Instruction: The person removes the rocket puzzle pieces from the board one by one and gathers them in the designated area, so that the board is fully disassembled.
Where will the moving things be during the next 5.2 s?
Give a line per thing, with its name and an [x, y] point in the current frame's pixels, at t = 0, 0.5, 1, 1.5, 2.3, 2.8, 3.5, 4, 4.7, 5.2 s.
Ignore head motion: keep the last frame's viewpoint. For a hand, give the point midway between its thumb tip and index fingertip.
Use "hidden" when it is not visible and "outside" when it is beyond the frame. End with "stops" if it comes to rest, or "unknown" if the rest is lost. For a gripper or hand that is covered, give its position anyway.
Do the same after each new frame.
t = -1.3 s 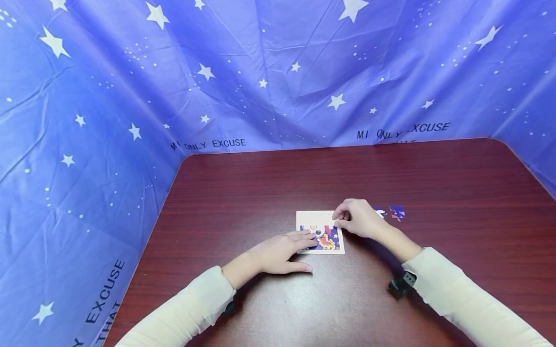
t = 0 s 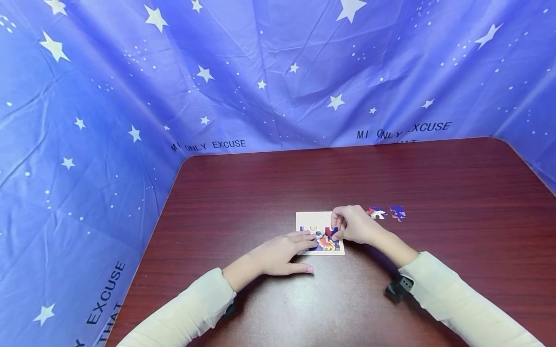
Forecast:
red and purple puzzle piece: [331, 232] [330, 232] [329, 231] [332, 230] [345, 231] [369, 229] [399, 229] [404, 229] stops
right hand: [338, 234] [337, 233] [336, 230] [337, 228] [353, 228] [378, 226] [411, 226] stops

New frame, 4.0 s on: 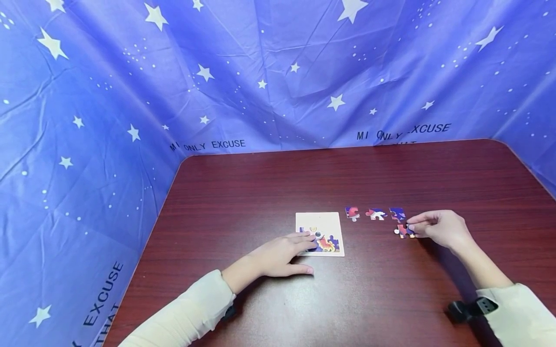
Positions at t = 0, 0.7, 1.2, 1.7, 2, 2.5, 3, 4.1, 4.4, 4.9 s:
right hand: [415, 228] [413, 230] [413, 229] [413, 228] [405, 223] [355, 223] [330, 227] [322, 226] stops

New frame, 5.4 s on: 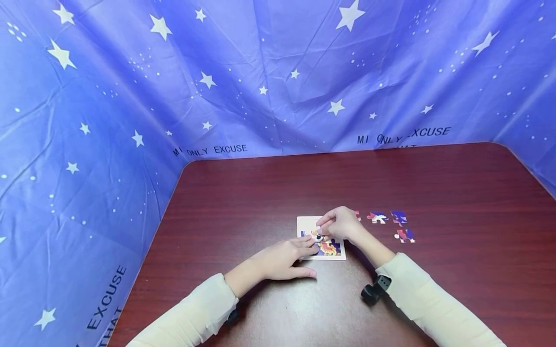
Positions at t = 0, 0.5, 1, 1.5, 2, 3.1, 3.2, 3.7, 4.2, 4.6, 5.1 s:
white puzzle piece with rocket window: [318, 234] [319, 233] [332, 229] [350, 232] [376, 229] [383, 234] stops
right hand: [323, 230] [324, 228] [335, 223] [354, 226] [381, 224] [389, 229] [390, 229] [390, 229] [388, 227] [367, 224] [331, 227]

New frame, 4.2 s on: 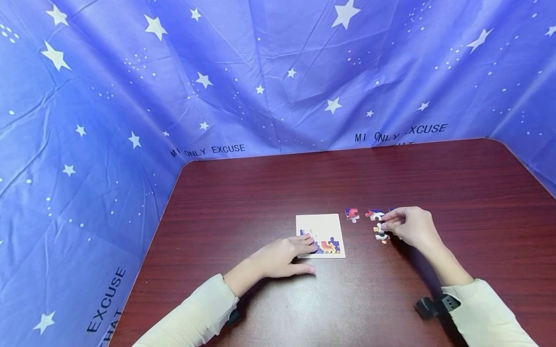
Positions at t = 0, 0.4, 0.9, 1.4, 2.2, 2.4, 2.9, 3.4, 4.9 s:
purple and white puzzle piece: [305, 231] [305, 231] [305, 231] [305, 231] [305, 233] [305, 233] [305, 233] [309, 232] [359, 232]
left hand: [321, 261] [321, 259] [317, 260] [316, 269] stops
right hand: [387, 225] [366, 222] [329, 226] [316, 231] [315, 233] [315, 232] [312, 232] [314, 231] [366, 228]

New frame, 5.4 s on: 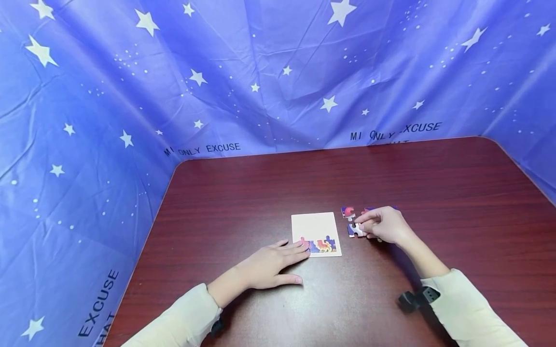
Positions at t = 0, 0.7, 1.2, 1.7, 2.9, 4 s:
right hand: [364, 227] [362, 227] [362, 228] [362, 227] [333, 238] [331, 241]

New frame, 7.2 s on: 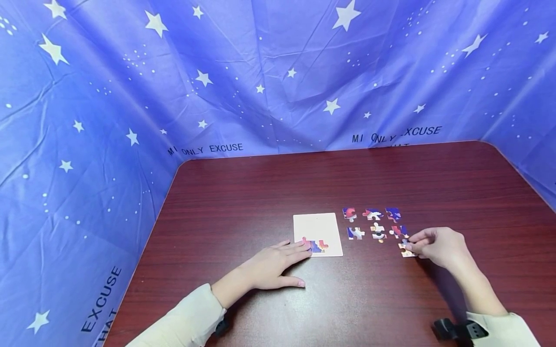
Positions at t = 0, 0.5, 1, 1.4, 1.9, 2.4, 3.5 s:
right hand: [414, 247] [415, 247] [376, 236] [337, 236] [327, 240] stops

